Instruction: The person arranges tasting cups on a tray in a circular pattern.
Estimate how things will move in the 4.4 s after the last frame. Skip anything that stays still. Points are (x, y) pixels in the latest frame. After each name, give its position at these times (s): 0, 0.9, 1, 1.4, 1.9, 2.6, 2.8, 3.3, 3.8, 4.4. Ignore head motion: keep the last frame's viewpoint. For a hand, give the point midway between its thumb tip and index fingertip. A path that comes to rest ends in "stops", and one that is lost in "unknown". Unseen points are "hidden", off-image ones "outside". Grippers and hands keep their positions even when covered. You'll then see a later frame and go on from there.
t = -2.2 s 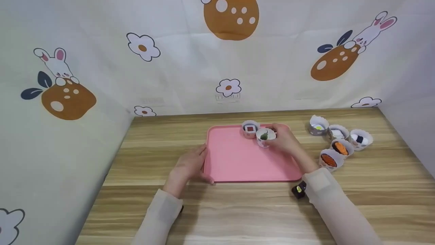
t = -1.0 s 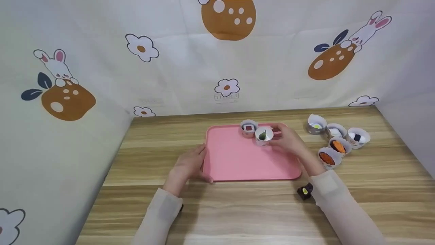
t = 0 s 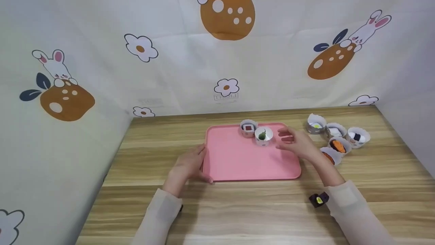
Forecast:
right hand: (275, 140) (288, 140) (290, 140) (302, 137) (323, 127) (358, 117) (362, 119) (363, 126) (357, 133) (356, 137)

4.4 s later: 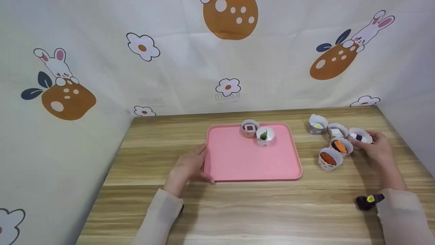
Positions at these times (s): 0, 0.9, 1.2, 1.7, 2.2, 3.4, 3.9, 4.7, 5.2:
paper cup with white nori-banded sushi: (360, 138) (364, 138) (365, 136) (363, 132) (357, 130) (333, 132) (326, 133) (316, 133) (307, 135)
right hand: (358, 138) (363, 137) (365, 136) (360, 131) (353, 129) (330, 131) (323, 131) (313, 132) (304, 133)

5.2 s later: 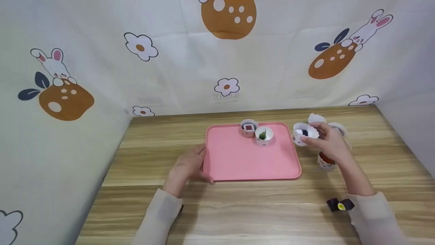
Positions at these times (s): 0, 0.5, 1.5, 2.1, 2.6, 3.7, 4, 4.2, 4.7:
paper cup with white nori-banded sushi: (305, 134) (295, 136) (279, 143) (271, 147) (269, 151) stops
right hand: (302, 133) (293, 135) (277, 143) (269, 148) (267, 152) (266, 151) (267, 150) (269, 150) (273, 148)

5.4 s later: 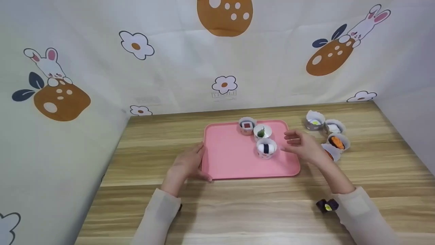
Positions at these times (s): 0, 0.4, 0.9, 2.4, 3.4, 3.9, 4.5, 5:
right hand: (281, 143) (285, 142) (294, 142) (331, 145) (339, 156) (333, 156) (323, 156) (319, 155)

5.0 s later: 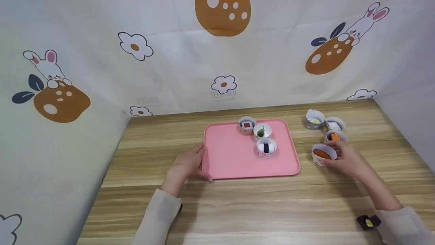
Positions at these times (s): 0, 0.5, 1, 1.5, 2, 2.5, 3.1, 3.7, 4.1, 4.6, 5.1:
paper cup with red roe sushi: (324, 154) (323, 154) (319, 153) (309, 154) (293, 156) (279, 160) (268, 164) (263, 164) stops
right hand: (319, 154) (319, 153) (314, 152) (304, 154) (290, 155) (276, 160) (264, 164) (259, 165) (262, 165) (265, 165) (270, 162)

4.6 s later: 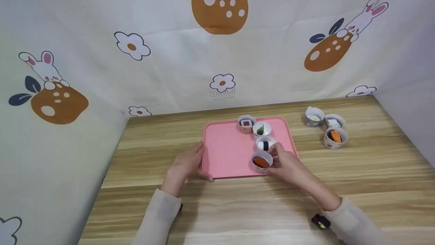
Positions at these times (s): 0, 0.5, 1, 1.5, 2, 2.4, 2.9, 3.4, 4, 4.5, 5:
right hand: (265, 164) (270, 161) (277, 153) (290, 143) (306, 134) (318, 129) (333, 124) (344, 122) (340, 127) (336, 132) (333, 137)

